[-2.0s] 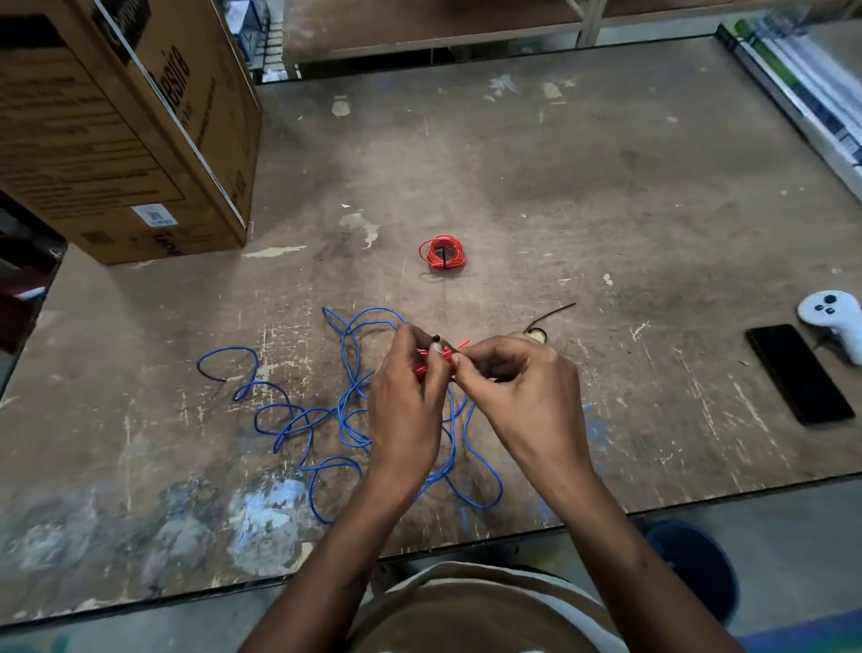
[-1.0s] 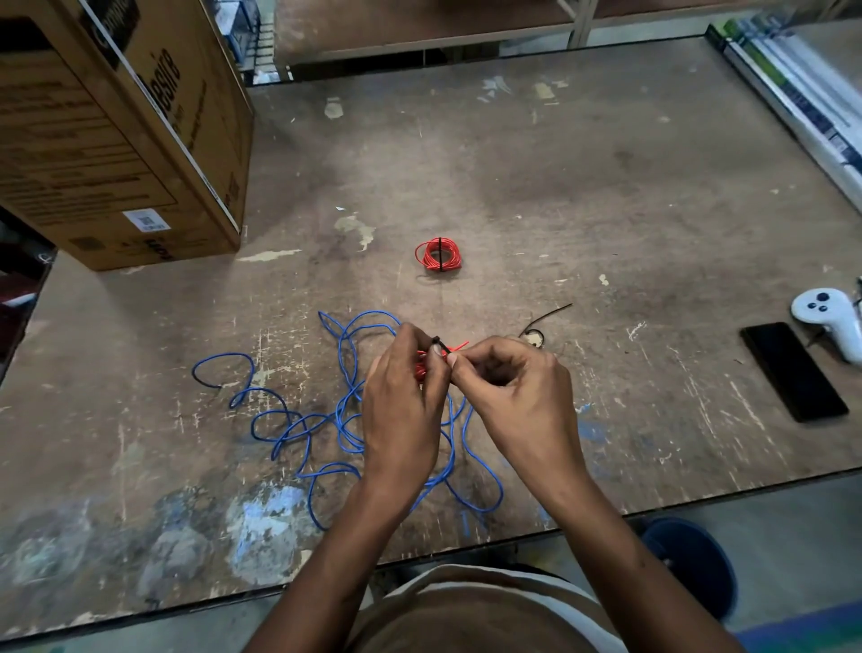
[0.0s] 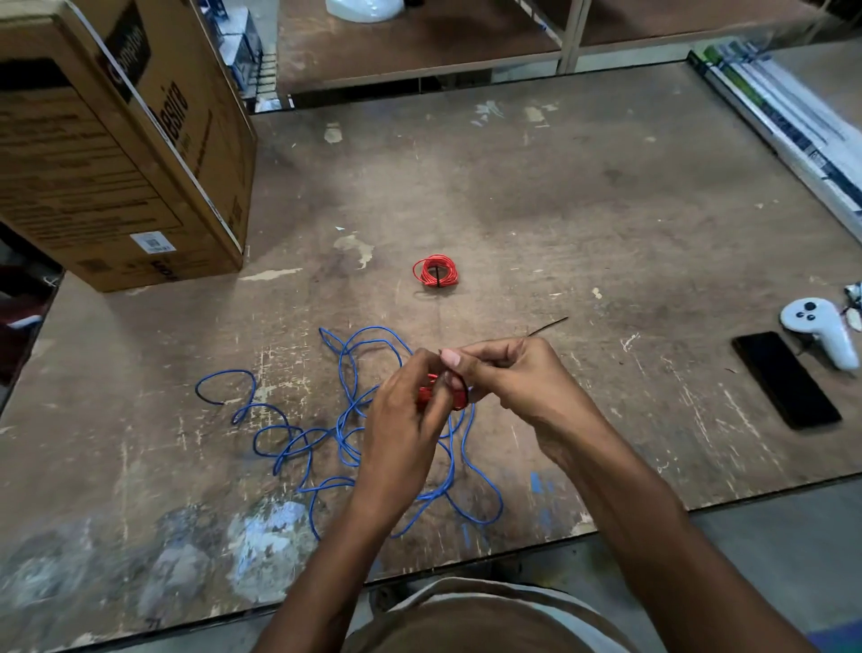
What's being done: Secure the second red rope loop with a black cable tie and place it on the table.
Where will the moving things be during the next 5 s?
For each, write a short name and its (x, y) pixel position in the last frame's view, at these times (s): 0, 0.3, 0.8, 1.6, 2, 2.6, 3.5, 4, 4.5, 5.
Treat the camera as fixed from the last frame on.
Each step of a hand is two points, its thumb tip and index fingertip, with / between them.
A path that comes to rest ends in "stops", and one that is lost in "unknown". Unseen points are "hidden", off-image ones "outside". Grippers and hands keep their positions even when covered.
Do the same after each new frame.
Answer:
red rope coil: (442, 392) (448, 399) (459, 414) (449, 411) (438, 408) (445, 393) (410, 337) (392, 268) stops
black cable tie: (451, 373) (455, 383) (453, 382) (448, 353) (430, 352) (447, 331) (421, 288) (403, 268) (389, 253) (389, 253)
left hand: (450, 371)/(451, 379) (450, 377)/(454, 386) (447, 390)/(458, 403) (444, 395)/(444, 414) (432, 382)/(426, 405) (434, 372)/(421, 396) (425, 334)/(422, 325) (392, 291)/(395, 275) (383, 293)/(369, 269) (363, 376)/(342, 360)
right hand: (450, 356)/(445, 357) (447, 351)/(450, 356) (446, 341)/(448, 354) (440, 356)/(451, 363) (425, 375)/(428, 369) (428, 348)/(437, 355) (420, 309)/(428, 309) (404, 278)/(399, 272) (411, 297)/(406, 278) (379, 375)/(382, 360)

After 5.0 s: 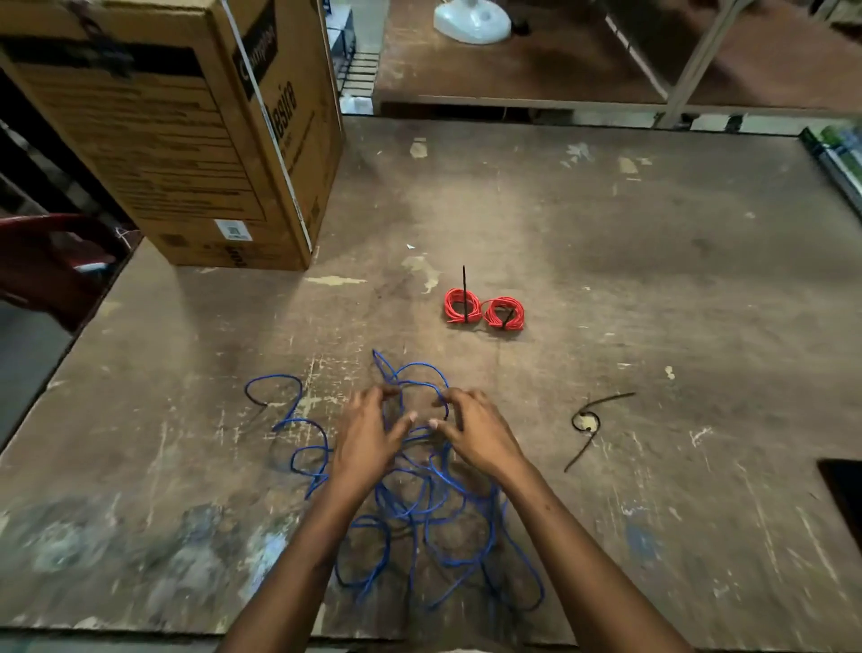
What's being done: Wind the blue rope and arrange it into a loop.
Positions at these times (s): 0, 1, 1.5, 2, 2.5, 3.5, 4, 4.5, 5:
blue rope: (420, 485) (444, 432) (462, 368) (463, 378) (470, 362) (449, 379) (459, 401) (434, 375) (423, 372)
blue rope: (307, 451) (307, 451) (379, 502) (377, 511) (388, 519) (385, 570) (380, 558) (386, 577) (380, 581)
left hand: (415, 413)/(396, 390) (388, 407)/(403, 408) (381, 325)/(416, 333) (395, 344)/(433, 372) (419, 434)/(443, 463) (376, 341)/(432, 370) (427, 380)/(410, 398) (427, 311)/(434, 344) (477, 316)/(506, 326)
right hand: (431, 414)/(435, 398) (490, 373)/(485, 357) (477, 409)/(478, 382) (504, 357)/(465, 364) (483, 353)/(448, 326) (490, 428)/(436, 399) (491, 447)/(479, 415) (477, 380)/(438, 346) (484, 390)/(439, 402)

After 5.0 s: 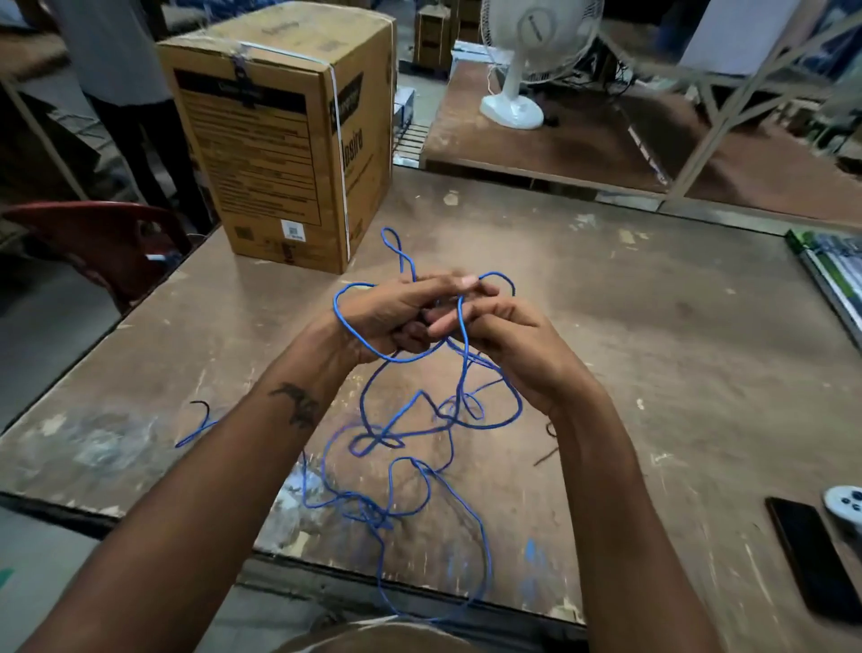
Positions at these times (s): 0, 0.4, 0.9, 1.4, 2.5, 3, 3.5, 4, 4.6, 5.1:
blue rope: (424, 357) (422, 325) (396, 301) (398, 301) (430, 483) (461, 508) (441, 525) (428, 538) (444, 508) (425, 453)
blue rope: (361, 509) (369, 488) (373, 478) (368, 483) (381, 482) stops
left hand: (468, 277)/(488, 293) (456, 217)/(466, 231) (431, 172)/(456, 183) (400, 188)/(421, 179) (484, 528)/(491, 489) (453, 652)/(452, 527) (409, 561)/(437, 516) (388, 455)/(406, 415) (390, 399)/(410, 401) (449, 404)/(491, 416)
right hand: (465, 326)/(433, 324) (501, 335)/(512, 324) (475, 389)/(505, 365) (464, 358)/(435, 368) (488, 382)/(436, 335) (469, 370)/(451, 351) (445, 391)/(444, 386) (428, 410)/(428, 422) (433, 397)/(416, 406) (453, 410)/(436, 411)

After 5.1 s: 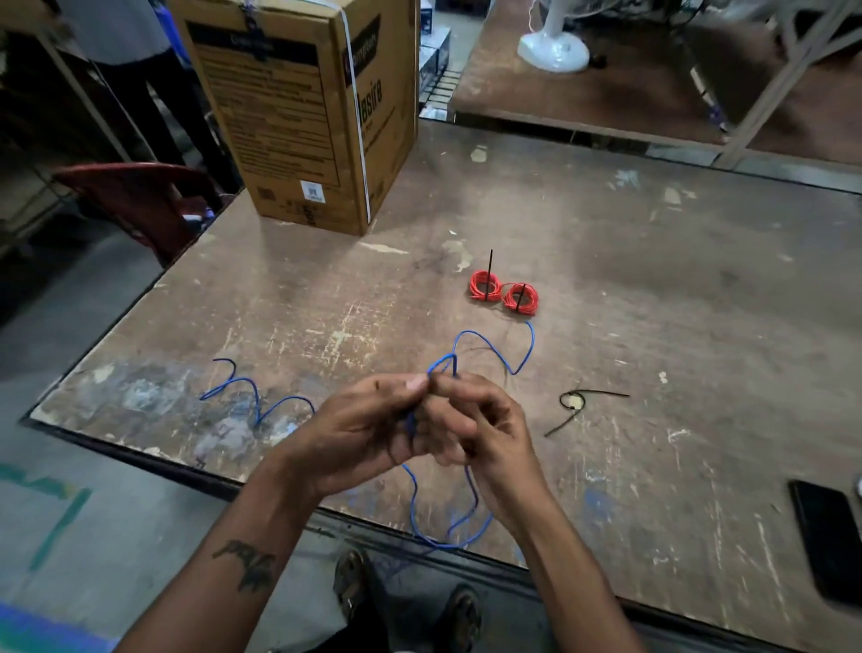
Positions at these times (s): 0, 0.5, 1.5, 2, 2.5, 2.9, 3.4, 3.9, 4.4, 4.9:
blue rope: (415, 420) (408, 367) (459, 269) (475, 318) (459, 280) (459, 311) (464, 329) (475, 364) (472, 345) (476, 370)
left hand: (435, 375)/(478, 388) (446, 251)/(470, 207) (469, 277)/(490, 243) (463, 318)/(490, 355) (471, 288)/(499, 278) (464, 309)/(489, 339) (465, 284)/(513, 324) (468, 347)/(494, 385) (473, 305)/(521, 345) (477, 345)/(497, 401)
right hand: (448, 379)/(433, 379) (415, 411)/(385, 399) (436, 393)/(421, 372) (525, 260)/(507, 272) (441, 384)/(428, 372) (496, 344)/(475, 346) (443, 385)/(425, 391) (547, 340)/(516, 352) (461, 414)/(444, 413) (525, 344)/(505, 363)

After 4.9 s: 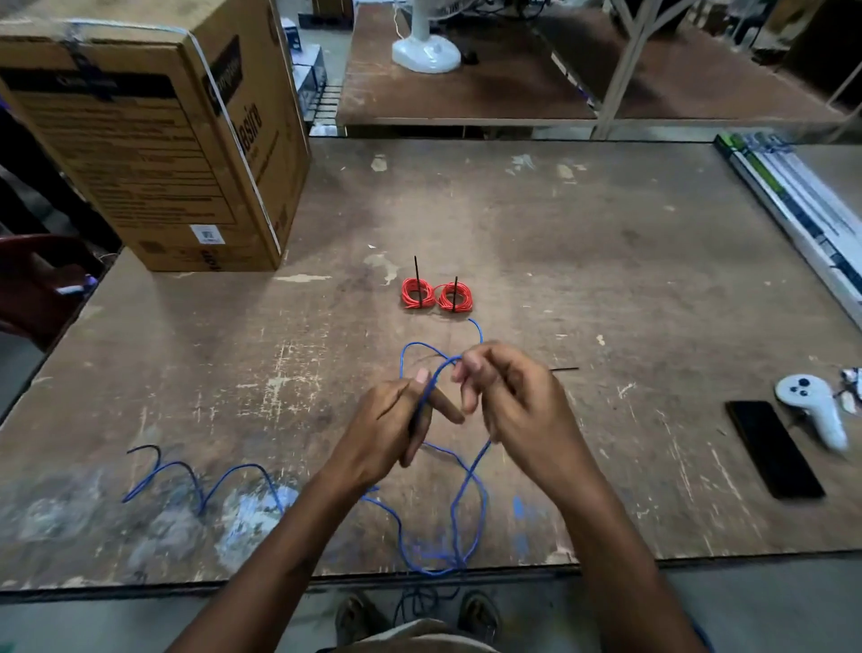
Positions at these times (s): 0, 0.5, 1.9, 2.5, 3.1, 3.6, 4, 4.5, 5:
blue rope: (428, 388) (399, 356) (414, 383) (407, 435) (442, 445) (413, 367) (442, 422) (430, 390) (413, 377)
left hand: (423, 361)/(457, 413) (385, 313)/(432, 312) (442, 387)/(446, 404) (439, 453)/(415, 471) (444, 440)/(454, 492) (400, 330)/(459, 356) (440, 390)/(466, 444) (411, 356)/(468, 399) (441, 376)/(442, 390)
right hand: (471, 349)/(456, 373) (411, 472)/(386, 475) (444, 447)/(428, 465) (463, 443)/(475, 436) (484, 373)/(486, 371) (430, 476)/(408, 490) (497, 415)/(469, 438) (442, 431)/(428, 441) (445, 485)/(444, 483)

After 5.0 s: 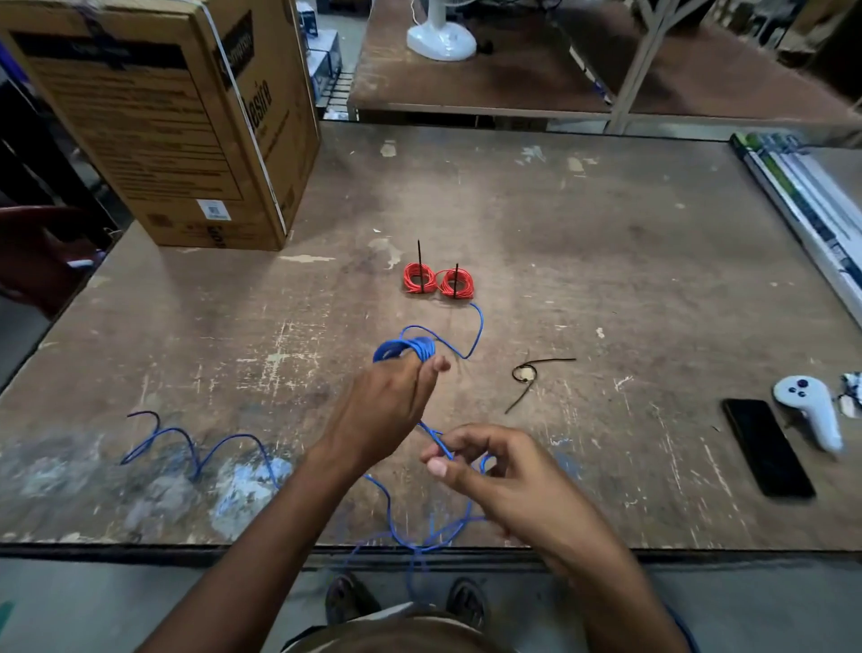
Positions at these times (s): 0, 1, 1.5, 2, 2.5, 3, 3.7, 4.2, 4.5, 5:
blue rope: (405, 350) (414, 337) (367, 280) (425, 337) (426, 363) (389, 297) (426, 375) (387, 331) (415, 397) (383, 354)
left hand: (433, 351)/(435, 368) (397, 294)/(426, 347) (355, 251)/(404, 256) (439, 331)/(451, 367) (418, 316)/(441, 391) (393, 283)/(439, 300) (419, 339)/(446, 406) (389, 315)/(435, 325) (417, 353)/(435, 427) (374, 316)/(368, 381)
right hand: (431, 454)/(430, 453) (427, 418)/(410, 431) (436, 420)/(432, 468) (454, 386)/(432, 393) (447, 375)/(430, 388) (389, 442)/(373, 427) (456, 350)/(440, 353) (390, 449)/(387, 445) (433, 370)/(426, 377) (408, 351)/(391, 329)

